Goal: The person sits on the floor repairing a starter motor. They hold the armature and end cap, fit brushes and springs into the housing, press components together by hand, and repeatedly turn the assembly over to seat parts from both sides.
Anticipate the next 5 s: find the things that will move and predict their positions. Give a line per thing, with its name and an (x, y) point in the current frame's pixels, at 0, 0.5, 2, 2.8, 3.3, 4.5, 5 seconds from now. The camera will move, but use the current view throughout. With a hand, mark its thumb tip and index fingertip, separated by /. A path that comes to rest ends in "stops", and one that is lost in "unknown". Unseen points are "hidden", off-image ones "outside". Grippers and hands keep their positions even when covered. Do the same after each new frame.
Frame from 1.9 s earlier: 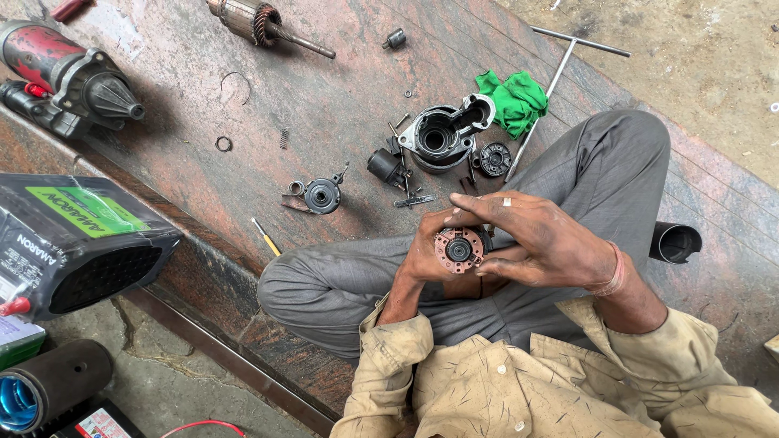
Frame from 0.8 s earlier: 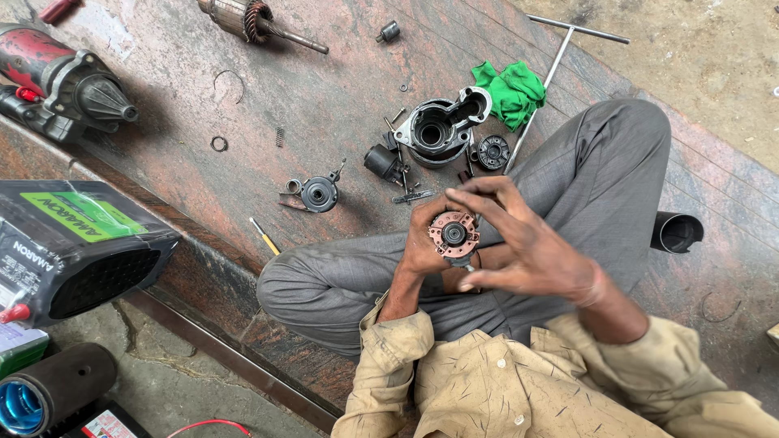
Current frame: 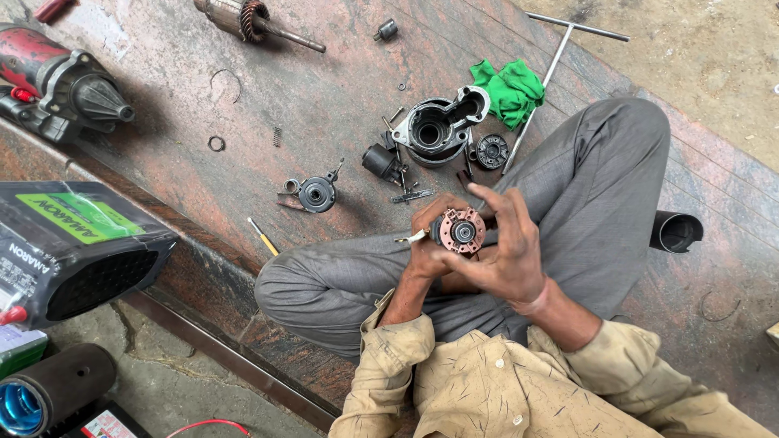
copper brush holder ring with lead: (463, 231) (457, 225) (466, 222) (477, 227) (482, 231) (482, 237) (484, 230)
left hand: (481, 235)/(467, 212) (480, 232)/(462, 209) (472, 225)/(458, 186) (479, 229)/(431, 165) (464, 232)/(443, 167) (471, 227)/(456, 167) (466, 226)/(455, 168)
right hand: (437, 255)/(469, 182) (448, 256)/(461, 177) (455, 244)/(466, 180) (495, 257)/(481, 209) (493, 264)/(494, 207) (485, 269)/(485, 211) (496, 258)/(493, 205)

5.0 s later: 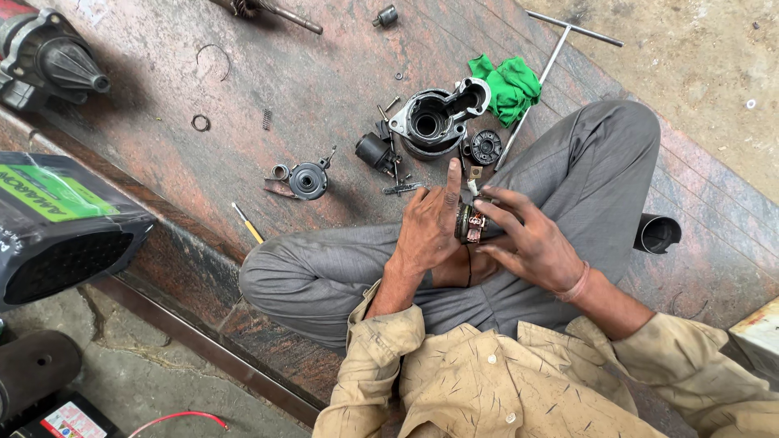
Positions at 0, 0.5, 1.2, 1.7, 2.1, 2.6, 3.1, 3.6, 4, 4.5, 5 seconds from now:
left hand: (456, 221)/(449, 161) (452, 217)/(458, 166) (469, 221)/(465, 178) (471, 229)/(468, 189) (481, 229)/(466, 197) (471, 224)/(466, 207) (466, 224)/(454, 175) (461, 225)/(459, 173) (460, 226)/(459, 166) (461, 221)/(464, 171) (457, 219)/(467, 172)
right hand: (485, 254)/(485, 201) (483, 235)/(492, 189) (473, 268)/(480, 211) (472, 272)/(480, 212) (473, 274)/(481, 210) (489, 245)/(481, 221) (492, 264)/(495, 203) (484, 234)/(489, 218) (488, 266)/(488, 207) (502, 227)/(479, 225) (479, 239)/(477, 218)

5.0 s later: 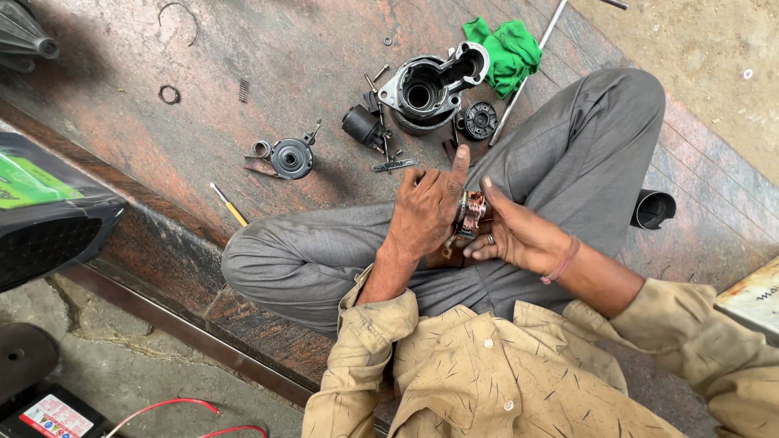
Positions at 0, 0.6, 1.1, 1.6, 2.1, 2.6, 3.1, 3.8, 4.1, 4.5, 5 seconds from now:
small steel armature with copper commutator: (460, 213) (459, 204) (456, 202) (454, 174) (476, 159) (474, 170) (468, 161) (444, 175) (444, 177) (448, 195) (446, 198)
copper brush holder ring with lead: (472, 215) (474, 203) (473, 200) (468, 168) (488, 162) (488, 169) (479, 163) (457, 168) (457, 171) (469, 185) (469, 193)
short metal sleeve: (260, 148) (260, 148) (260, 148) (260, 148) hidden hidden hidden (477, 157) (467, 162) (481, 181) (483, 191)
left hand: (449, 196)/(461, 147) (447, 204)/(451, 144) (459, 199)/(444, 137) (463, 189)/(428, 110) (486, 192)/(461, 130) (483, 203)/(465, 148) (486, 192)/(471, 140) (474, 189)/(460, 138) (471, 195)/(459, 137) (477, 218)/(454, 161) (477, 219)/(463, 176)
right hand: (472, 216)/(469, 195) (483, 193)/(471, 206) (485, 214)/(491, 188) (386, 272)/(381, 262) (242, 161)/(251, 144) (259, 160)/(269, 159) (236, 173)/(213, 155) (483, 177)/(487, 155) (473, 177)/(473, 155) (494, 194)/(482, 161) (495, 208)/(484, 176)

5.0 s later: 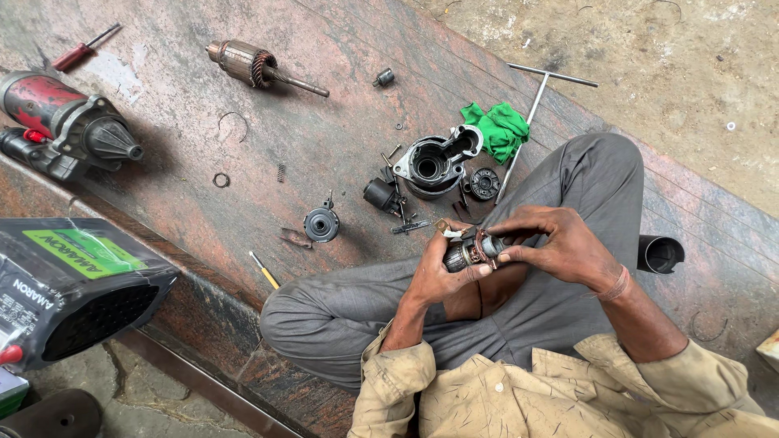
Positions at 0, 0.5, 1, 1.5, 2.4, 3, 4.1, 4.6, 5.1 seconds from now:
small steel armature with copper commutator: (460, 254) (456, 262) (453, 267) (454, 273) (451, 263) (446, 258) (431, 251) (437, 246) (427, 234)
copper brush holder ring with lead: (480, 248) (477, 259) (477, 266) (466, 253) (466, 227) (501, 198) hidden hidden hidden
short metal sleeve: (492, 246) (489, 258) (489, 265) (471, 251) (473, 226) (503, 198) hidden hidden hidden
left hand: (490, 272)/(473, 234) (488, 282)/(473, 245) (485, 291)/(472, 253) (463, 274)/(461, 242) (437, 243)/(463, 239) (433, 238)/(462, 220) (389, 221)/(450, 218) (404, 214)/(453, 221) (393, 212)/(429, 214)
right hand: (506, 260)/(491, 232) (502, 275)/(491, 245) (501, 279)/(490, 255) (484, 280)/(467, 245) (489, 227)/(472, 222) (528, 200)/(504, 206) (619, 183)/(602, 184) (563, 159)/(573, 143) (423, 195)/(450, 146)

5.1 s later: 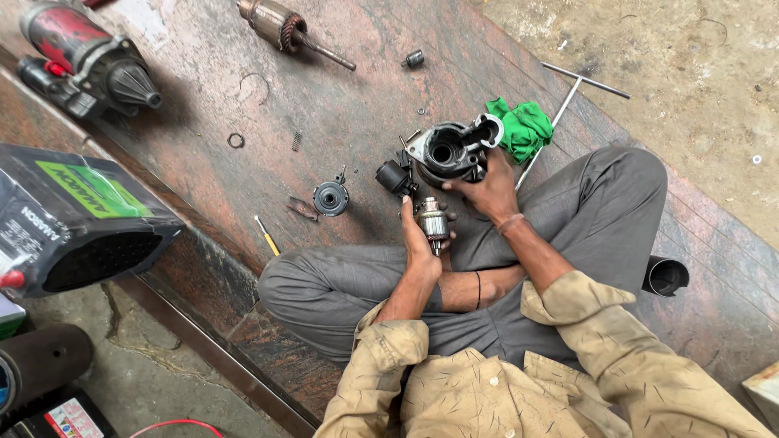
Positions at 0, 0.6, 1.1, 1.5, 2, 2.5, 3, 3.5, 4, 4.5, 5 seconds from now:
small steel armature with copper commutator: (433, 224) (413, 225) (445, 223) (414, 215) stops
aluminium starter drive housing: (449, 150) (417, 115) stops
black cylindrical motor casing: (665, 276) (665, 276) (669, 276) (699, 261) (490, 183) (454, 186) (446, 187) (449, 190) (459, 185) (449, 185) (439, 182)
left hand: (403, 197)/(438, 204) (383, 208)/(414, 203) (439, 198)/(447, 205) (398, 193)/(413, 196) (393, 192)/(407, 193) stops
right hand: (436, 184)/(470, 138) (528, 158)/(568, 117) (631, 276)/(708, 251) (666, 261)/(735, 263) (478, 211)/(504, 154) (445, 217)/(463, 150) (443, 216)/(455, 154) (432, 203)/(449, 155) (444, 206)/(469, 151) (430, 212)/(458, 154) (482, 163)/(489, 137)

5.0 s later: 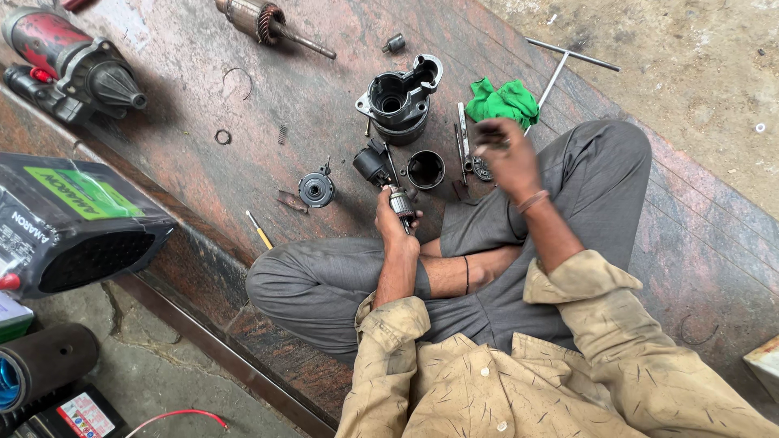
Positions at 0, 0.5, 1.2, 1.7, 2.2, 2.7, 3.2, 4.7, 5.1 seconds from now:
small steel armature with copper commutator: (402, 204) (393, 200) (415, 202) (422, 201) (421, 204) (419, 213) (417, 212) (434, 234) (429, 234)
dark brown sandpaper strip: (460, 190) (454, 186) (468, 180) (451, 178) (436, 195) (436, 210) (433, 210) (448, 222) (446, 225)
left hand: (383, 184)/(397, 186) (368, 185)/(394, 182) (429, 209)/(414, 185) (437, 204)/(427, 185) (419, 192)/(419, 193) (408, 191)/(419, 197) (404, 193)/(414, 195) (423, 210)/(426, 215) (410, 197)/(412, 219)
right hand: (472, 147)/(478, 120) (460, 185)/(455, 178) (466, 167)/(463, 153) (453, 180)/(447, 177) (444, 204)/(440, 192) (435, 227)/(434, 205) (424, 200)/(432, 190) (455, 216)/(449, 228) (450, 233)/(455, 226)

